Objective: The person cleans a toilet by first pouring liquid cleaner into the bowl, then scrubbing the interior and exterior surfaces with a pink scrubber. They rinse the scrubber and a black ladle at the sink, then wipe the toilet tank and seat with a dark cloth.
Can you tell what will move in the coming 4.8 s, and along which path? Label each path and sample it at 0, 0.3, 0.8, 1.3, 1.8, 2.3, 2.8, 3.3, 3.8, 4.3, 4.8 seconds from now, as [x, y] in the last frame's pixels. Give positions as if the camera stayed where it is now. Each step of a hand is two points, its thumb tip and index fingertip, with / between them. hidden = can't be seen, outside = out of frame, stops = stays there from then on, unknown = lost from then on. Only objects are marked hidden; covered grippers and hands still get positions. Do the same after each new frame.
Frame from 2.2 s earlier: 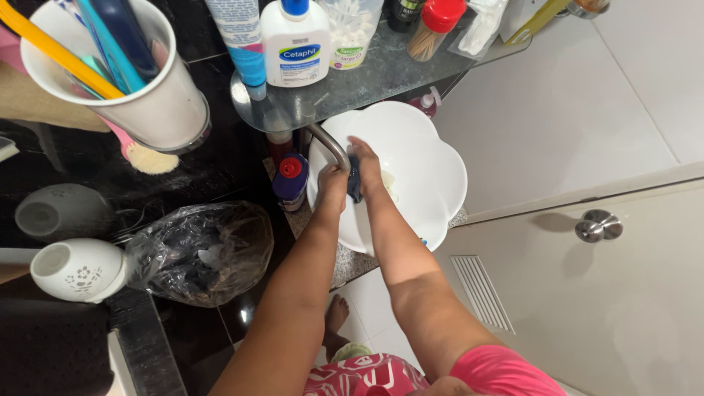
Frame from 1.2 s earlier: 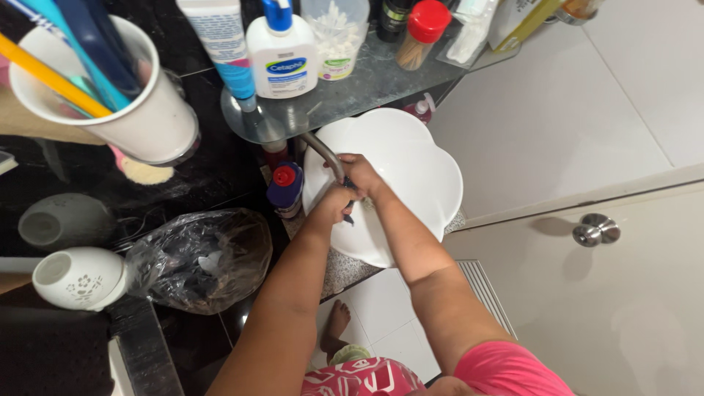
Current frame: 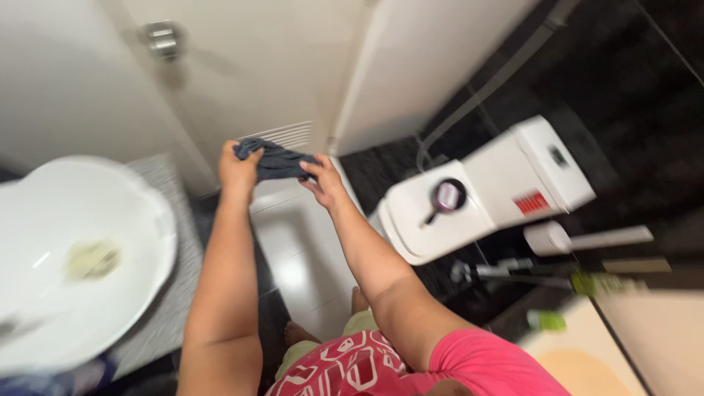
dark blue-gray cloth: [276, 161] [389, 164] [557, 178] [566, 116] [557, 100] [569, 118] [563, 190] [581, 140] [589, 165] [585, 128] [550, 185]
left hand: [264, 150]/[249, 147] [428, 186]/[429, 165] [472, 167]/[471, 157] [436, 150]/[426, 141] [429, 153]/[414, 140] [426, 151]/[409, 139] [435, 122]/[426, 109] [501, 114]/[501, 111] [538, 123]/[545, 117] [551, 145]/[555, 144] [539, 135]/[544, 131]
right hand: [302, 167]/[309, 155] [422, 177]/[404, 172] [567, 168]/[565, 167] [548, 105]/[577, 103] [558, 94]/[574, 87] [573, 113]/[579, 108] [585, 182]/[588, 186] [611, 123]/[605, 129] [576, 176]/[580, 175] [585, 143]/[585, 134] [572, 181]/[569, 183]

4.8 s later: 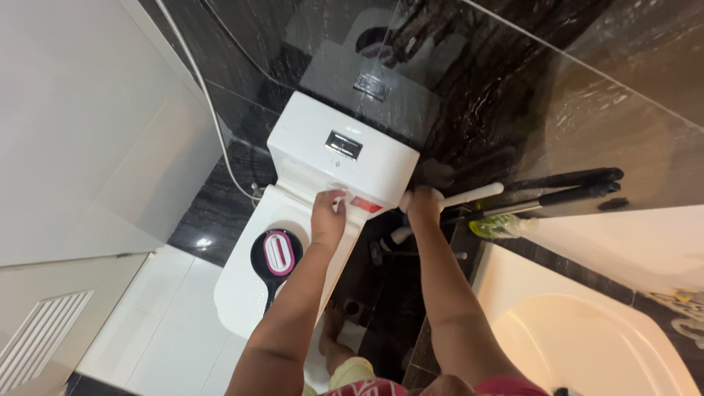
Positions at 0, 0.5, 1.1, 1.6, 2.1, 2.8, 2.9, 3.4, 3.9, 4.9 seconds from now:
dark blue-gray cloth: [403, 211] [432, 211] [394, 157] [300, 114] [416, 228] [385, 152] [380, 154] [369, 178] [381, 247] [402, 205]
left hand: [344, 204]/[345, 195] [395, 173]/[403, 166] [320, 152]/[325, 137] [241, 164]/[242, 153] [249, 167]/[254, 157] [294, 170]/[298, 163] [297, 173]/[301, 166] [320, 183]/[323, 178] [335, 176]/[335, 173] [338, 225]/[338, 224]
right hand: [417, 195]/[418, 194] [448, 206]/[443, 199] [388, 156]/[386, 140] [290, 120]/[283, 103] [426, 215]/[426, 203] [364, 154]/[383, 130] [354, 166]/[372, 140] [358, 179]/[348, 170] [380, 238]/[368, 233] [416, 210]/[405, 201]

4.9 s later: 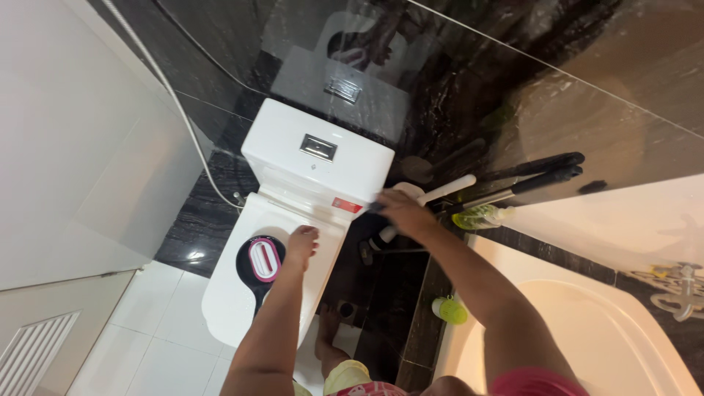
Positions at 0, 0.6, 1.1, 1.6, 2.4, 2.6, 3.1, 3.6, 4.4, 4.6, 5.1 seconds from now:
dark blue-gray cloth: [377, 207] [373, 218] [329, 177] [227, 150] [245, 140] [222, 142] [327, 252] [260, 216] [286, 303] [162, 388] outside
black ladle: [260, 267] [260, 267] [260, 267] [260, 267] [260, 267] [260, 267] [252, 287] [258, 296] outside outside outside
pink and white scrubber: [264, 260] [264, 260] [264, 260] [264, 260] [264, 260] [264, 260] [264, 260] [262, 288] outside outside outside
left hand: [318, 231]/[317, 229] [281, 231]/[280, 229] [233, 251]/[227, 249] [224, 246]/[221, 243] [226, 255]/[222, 251] [241, 278]/[232, 274] [264, 320]/[251, 314] [269, 329]/[266, 324] outside outside outside
right hand: [391, 211]/[380, 203] [388, 193]/[387, 191] [333, 179]/[327, 167] [236, 146]/[226, 134] [247, 135]/[237, 122] [234, 160]/[223, 149] [334, 246]/[323, 236] [275, 226]/[265, 216] [287, 297]/[277, 306] [168, 377]/[152, 392] outside

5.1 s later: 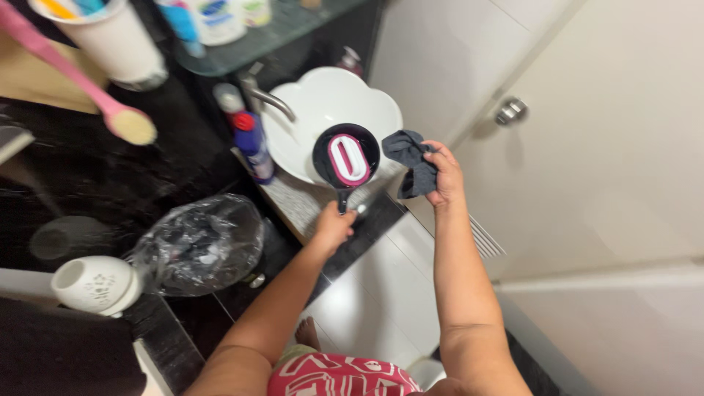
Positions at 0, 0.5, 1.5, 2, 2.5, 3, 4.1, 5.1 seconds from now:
dark blue-gray cloth: [411, 162] [371, 106] [398, 152] [357, 150] [348, 131] [326, 127] [309, 118] [314, 127]
black ladle: [345, 158] [334, 115] [308, 94] stops
pink and white scrubber: [348, 158] [337, 126] [361, 108] [303, 112] stops
left hand: [356, 211]/[350, 212] [384, 156]/[380, 160] [337, 165]/[327, 159] [330, 146]/[325, 138] [336, 131]/[340, 130] [315, 126]/[316, 127] [298, 123]/[292, 121] [315, 146]/[315, 145]
right hand: [429, 156]/[426, 144] [382, 88]/[379, 80] [376, 144]/[377, 142] [348, 142]/[351, 144] [340, 143]/[339, 130] [334, 114]/[330, 109] [325, 96]/[312, 92] [322, 133]/[316, 129]

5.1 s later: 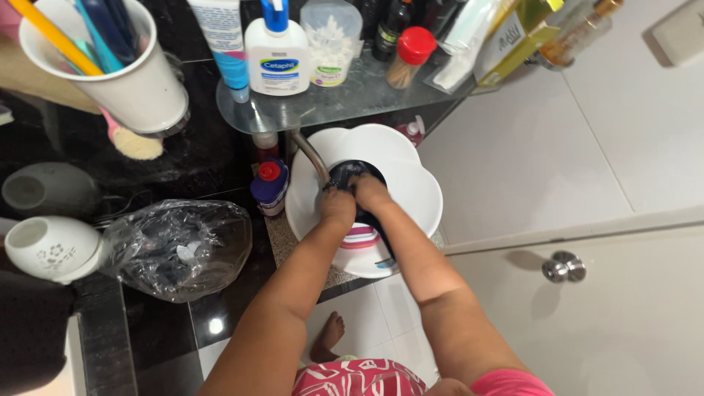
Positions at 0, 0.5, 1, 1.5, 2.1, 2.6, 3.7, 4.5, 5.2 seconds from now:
dark blue-gray cloth: [349, 179] [343, 192] [368, 199] [363, 199] [360, 196] [351, 178] [361, 190] [345, 176] [395, 161]
black ladle: [359, 190] [359, 190] [359, 190] [378, 205] [375, 214] [378, 226] stops
pink and white scrubber: [359, 235] [359, 235] [359, 235] [381, 247] [392, 215] stops
left hand: [345, 200]/[345, 197] [358, 215]/[357, 215] [357, 208]/[354, 208] [349, 201]/[347, 199] [353, 193]/[350, 188] [347, 179]/[344, 177] [368, 156]/[373, 150] [332, 175]/[332, 167] [377, 167]/[372, 148]
right hand: [356, 189]/[350, 182] [345, 196]/[339, 190] [382, 187]/[377, 181] [365, 261]/[355, 248] [380, 232]/[377, 222] [354, 191]/[347, 184] [384, 193]/[375, 177] [335, 193]/[335, 183] [408, 157]/[416, 151]

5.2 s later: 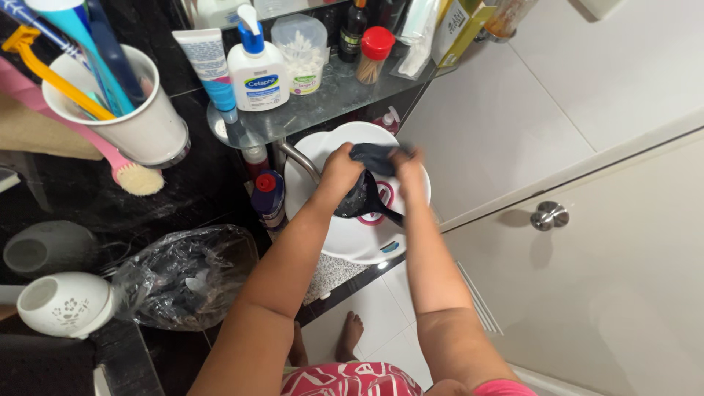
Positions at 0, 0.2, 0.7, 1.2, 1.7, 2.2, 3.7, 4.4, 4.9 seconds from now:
dark blue-gray cloth: [376, 157] [371, 172] [350, 191] [351, 188] [348, 193] [312, 184] [322, 178] [290, 222] hidden
black ladle: [356, 194] [356, 194] [356, 194] [356, 194] [356, 194] [340, 189] [348, 213] [338, 220] [326, 219]
blue cleaner bottle with red cap: [268, 198] [268, 198] [268, 198] [268, 198] [268, 198] [268, 198] [268, 198] [268, 198] [246, 210]
left hand: [360, 164]/[354, 148] [366, 174]/[364, 152] [357, 185]/[360, 181] [364, 195]/[360, 184] [344, 200]/[344, 195] [326, 199]/[324, 190] [343, 187]/[339, 184] [302, 220]/[294, 214] [277, 213]/[250, 201]
right hand: [388, 152]/[395, 147] [379, 167]/[363, 167] [340, 176]/[338, 173] [340, 156]/[335, 158] [349, 151]/[347, 176] [371, 207]/[373, 208] [386, 221]/[381, 222] [385, 225]/[387, 233] [370, 211]/[372, 203]

